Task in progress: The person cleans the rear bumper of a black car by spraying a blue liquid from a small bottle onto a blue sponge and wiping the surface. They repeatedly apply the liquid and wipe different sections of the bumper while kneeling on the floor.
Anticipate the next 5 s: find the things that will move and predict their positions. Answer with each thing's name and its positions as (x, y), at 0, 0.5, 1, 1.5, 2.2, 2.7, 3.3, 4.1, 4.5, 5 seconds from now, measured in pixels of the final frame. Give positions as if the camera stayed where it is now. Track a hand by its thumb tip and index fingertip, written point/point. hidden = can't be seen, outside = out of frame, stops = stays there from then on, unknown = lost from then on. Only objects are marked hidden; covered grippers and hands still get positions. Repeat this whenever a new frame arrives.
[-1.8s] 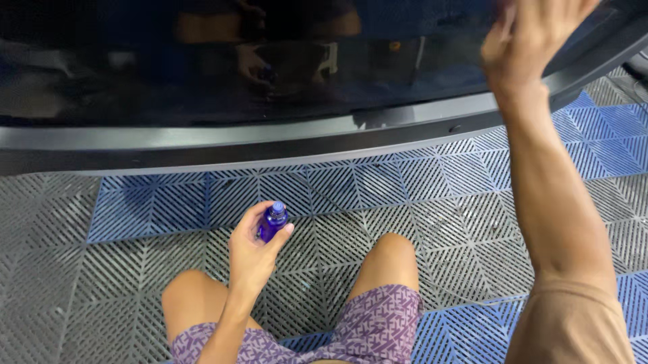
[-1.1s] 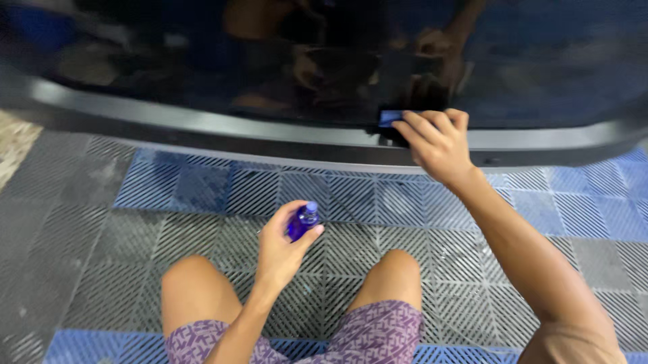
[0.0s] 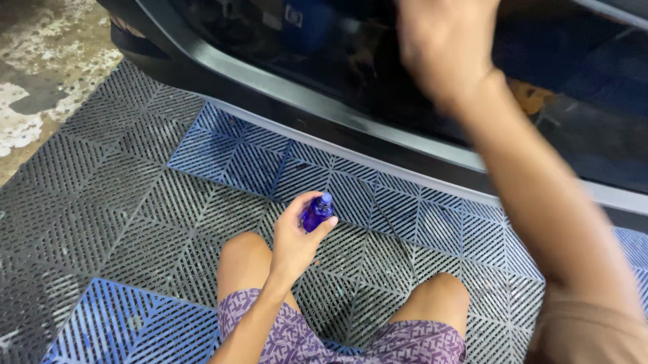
small blue bottle: (317, 212) (340, 216) (342, 222) (349, 226) (369, 228) (404, 236) (414, 243) (415, 244) (413, 243) (369, 230)
blue sponge applicator: hidden hidden (459, 39) (482, 68) (554, 64) (624, 60) outside (609, 146) outside (517, 5)
left hand: (336, 220)/(325, 196) (357, 224)/(347, 200) (359, 229)/(348, 204) (366, 234)/(356, 211) (384, 240)/(376, 213) (421, 251)/(416, 223) (429, 259)/(423, 230) (429, 261)/(424, 232) (428, 259)/(423, 231) (385, 244)/(376, 218)
right hand: (413, 16)/(412, 10) (473, 39)/(456, 20) (499, 68)/(480, 55) (519, 98)/(509, 82) (608, 99)/(597, 77) outside/(641, 85) outside (609, 167)/(608, 151) outside (492, 30)/(516, 14)

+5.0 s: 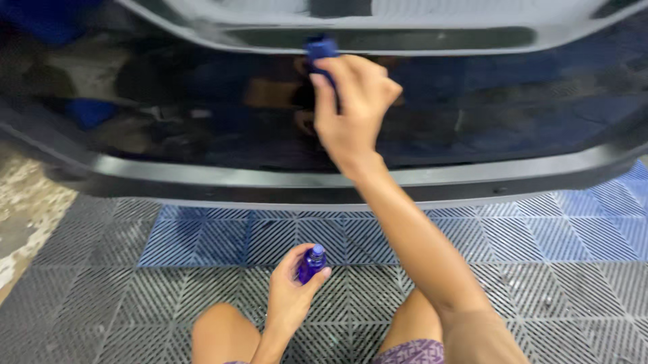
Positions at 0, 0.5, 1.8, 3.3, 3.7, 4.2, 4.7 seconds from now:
small blue bottle: (311, 263) (270, 269) (271, 270) (262, 262) (303, 244) (318, 261) (310, 261)
blue sponge applicator: (323, 59) (249, 70) (384, 125) (396, 150) (345, 242) (339, 260) (332, 275)
left hand: (328, 272)/(315, 249) (287, 275)/(274, 254) (287, 274)/(276, 254) (281, 268)/(268, 246) (313, 256)/(307, 226) (307, 272)/(320, 245) (299, 271)/(311, 244)
right hand: (318, 79)/(323, 66) (259, 94)/(251, 81) (375, 139)/(379, 130) (385, 155)/(391, 146) (357, 241)/(345, 230) (351, 259)/(341, 248) (344, 271)/(332, 261)

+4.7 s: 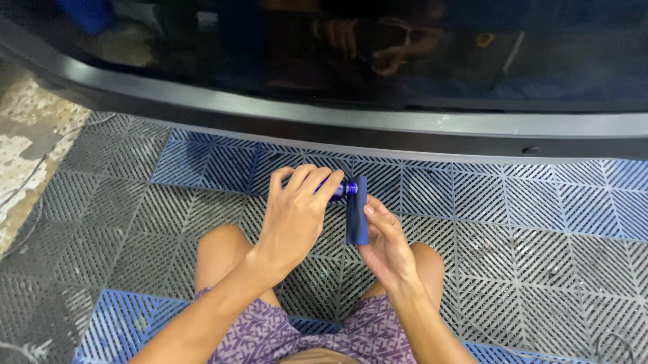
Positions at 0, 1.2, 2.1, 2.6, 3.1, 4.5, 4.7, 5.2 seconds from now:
small blue bottle: (334, 189) (207, 128) (165, 123) (143, 129) (150, 127) (207, 129) (221, 128) (216, 134)
blue sponge applicator: (356, 210) (241, 99) hidden hidden outside hidden outside outside
left hand: (321, 198)/(338, 172) (227, 141)/(220, 108) (183, 132)/(175, 105) (162, 135)/(152, 110) (166, 134)/(158, 111) (225, 135)/(215, 111) (241, 134)/(229, 112) (235, 138)/(220, 117)
right hand: (369, 208)/(358, 197) (251, 97)/(245, 87) outside outside outside unknown

